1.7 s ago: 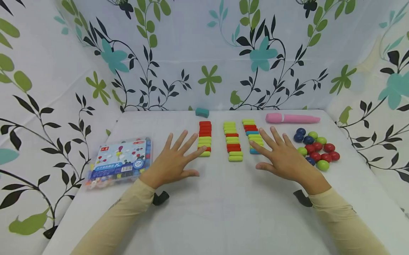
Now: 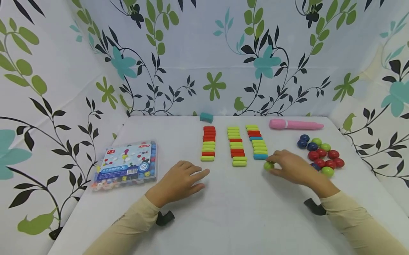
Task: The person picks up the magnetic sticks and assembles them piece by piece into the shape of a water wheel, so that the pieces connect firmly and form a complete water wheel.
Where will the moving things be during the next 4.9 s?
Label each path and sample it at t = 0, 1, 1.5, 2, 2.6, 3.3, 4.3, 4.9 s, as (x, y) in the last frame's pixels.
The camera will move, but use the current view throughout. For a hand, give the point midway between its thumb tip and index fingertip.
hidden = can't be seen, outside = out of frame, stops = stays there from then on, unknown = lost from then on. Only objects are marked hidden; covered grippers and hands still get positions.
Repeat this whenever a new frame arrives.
green magnetic ball: (268, 166) (244, 189) stops
yellow-green magnetic stick: (240, 164) (241, 164) (241, 166) (231, 185) stops
light blue magnetic stick: (261, 157) (261, 157) (261, 157) (261, 157) (261, 157) (259, 158) (253, 187) (256, 188)
left hand: (203, 178) (233, 166) (230, 165) (221, 185) (226, 186) stops
right hand: (265, 168) (242, 190) (242, 190) (242, 189) (245, 179) (257, 161) (251, 179) (257, 155)

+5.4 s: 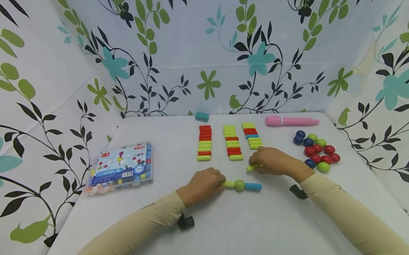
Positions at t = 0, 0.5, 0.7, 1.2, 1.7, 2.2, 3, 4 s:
yellow-green magnetic stick: (228, 184) (228, 183) (229, 184) (230, 184) (231, 184) (230, 186) (230, 194) (241, 203)
light blue magnetic stick: (253, 186) (253, 186) (254, 191) (253, 196) (254, 196) (254, 196) (255, 186) (244, 178)
yellow-green magnetic stick: (252, 167) (248, 178) (251, 179) (253, 185) (252, 185) (252, 185) (247, 179) (235, 180)
yellow-green magnetic stick: (256, 147) (256, 147) (256, 147) (256, 151) (242, 175) (240, 181) (236, 182) (232, 190)
yellow-green magnetic stick: (256, 143) (256, 143) (256, 143) (256, 143) (256, 143) (256, 143) (255, 143) (258, 181)
left hand: (221, 184) (221, 183) (222, 183) (222, 183) (223, 183) (222, 183) (230, 180) (224, 190)
right hand: (249, 169) (246, 169) (254, 149) (255, 153) (240, 176) (237, 179) (257, 149) (255, 181)

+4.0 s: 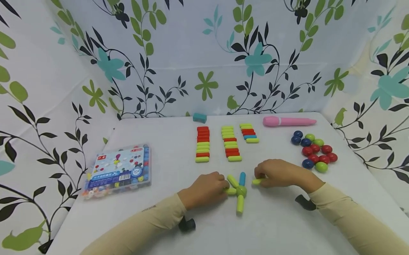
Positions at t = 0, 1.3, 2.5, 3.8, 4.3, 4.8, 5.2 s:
yellow-green magnetic stick: (240, 204) (245, 203) (250, 205) stops
light blue magnetic stick: (242, 179) (240, 178) (232, 182) stops
yellow-green magnetic stick: (233, 181) (233, 184) (230, 190) stops
yellow-green magnetic stick: (231, 191) (230, 193) (232, 203) stops
yellow-green magnetic stick: (257, 182) (253, 184) (246, 183) stops
yellow-green magnetic stick: (252, 141) (253, 145) (254, 195) stops
dark blue magnetic ball: (307, 164) (307, 164) (306, 164) (252, 173) stops
dark blue magnetic ball: (296, 140) (296, 140) (296, 140) hidden (267, 143) (225, 166) (226, 172)
left hand: (223, 192) (227, 181) (225, 191) stops
right hand: (254, 182) (253, 146) (297, 163) unknown

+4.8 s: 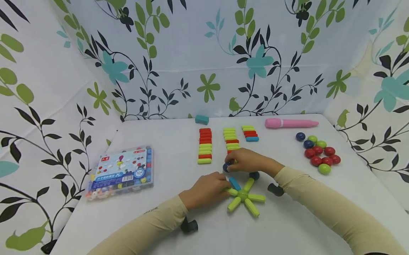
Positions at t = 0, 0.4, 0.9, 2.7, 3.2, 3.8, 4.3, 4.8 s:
yellow-green magnetic stick: (252, 208) (252, 208) (252, 208) (259, 199) (259, 197) (257, 194) (254, 193) (252, 191)
light blue magnetic stick: (235, 184) (235, 184) (235, 184) (231, 198) (231, 200) (232, 202) (231, 205) (232, 207)
yellow-green magnetic stick: (233, 192) (233, 192) (233, 194) (237, 209) (238, 210) (241, 212) (240, 214) (244, 216)
yellow-green magnetic stick: (234, 204) (234, 204) (234, 204) (251, 212) (253, 211) (255, 211) stops
yellow-green magnetic stick: (249, 185) (249, 185) (249, 185) (238, 186) (236, 188) (235, 190) (233, 191) (232, 194)
yellow-green magnetic stick: (256, 198) (256, 198) (256, 198) (249, 187) (247, 186) (245, 186) (242, 187) (240, 187)
dark blue magnetic ball: (254, 175) (254, 175) (254, 175) (231, 176) (228, 177) (225, 182) (224, 184) (220, 187)
dark blue magnetic ball: (228, 167) (228, 173) (225, 175) (218, 197) (217, 201) (217, 206) (217, 209) (218, 213)
dark blue magnetic ball: (300, 137) (300, 137) (299, 136) (252, 176) (248, 174) (244, 174) (242, 174) (237, 176)
dark blue magnetic ball: (309, 145) (309, 145) hidden hidden (304, 142) (270, 188) (263, 184) (259, 182)
left hand: (226, 192) (226, 192) (227, 195) (223, 189) (228, 181) (226, 185) (223, 186) (221, 189)
right hand: (223, 167) (229, 164) (294, 133) (302, 138) (297, 141) (264, 183) (257, 180) (307, 131)

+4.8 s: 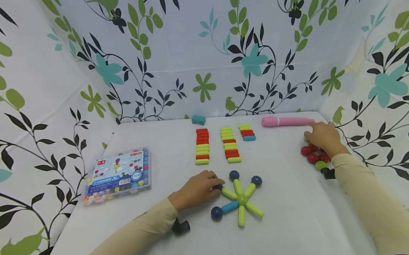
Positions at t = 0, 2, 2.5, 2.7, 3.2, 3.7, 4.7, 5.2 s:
yellow-green magnetic stick: (242, 216) (243, 212) (243, 212) (243, 212) (243, 212) (243, 212) (246, 206) (247, 209)
yellow-green magnetic stick: (254, 209) (256, 201) (256, 201) (256, 201) (256, 201) (256, 201) (256, 196) (256, 196)
dark blue magnetic ball: (256, 181) (253, 177) (253, 177) (253, 177) (253, 177) (253, 177) (252, 173) (252, 174)
green magnetic ball: (307, 138) (270, 203) (270, 203) (270, 203) (270, 203) (270, 203) (270, 196) (270, 198)
green magnetic ball: (321, 165) (321, 165) (320, 165) (304, 182) (248, 238) (244, 232) (252, 228) (253, 226)
right hand: (303, 129) (278, 181) (315, 167) unknown

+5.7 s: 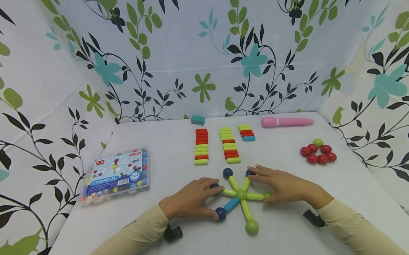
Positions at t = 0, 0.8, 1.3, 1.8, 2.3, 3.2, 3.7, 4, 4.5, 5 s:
yellow-green magnetic stick: (234, 160) (234, 160) (233, 161) (236, 165) (238, 170) (241, 174) stops
yellow-green magnetic stick: (201, 162) (201, 162) (201, 162) (201, 162) (201, 162) (204, 161) (203, 165) (220, 173) (221, 180) (222, 182)
left hand: (219, 202) (224, 185) (224, 185) (222, 182) unknown
right hand: (250, 192) (236, 162) (231, 163) (235, 167) (235, 171) (239, 167) (243, 171) (240, 173) stops

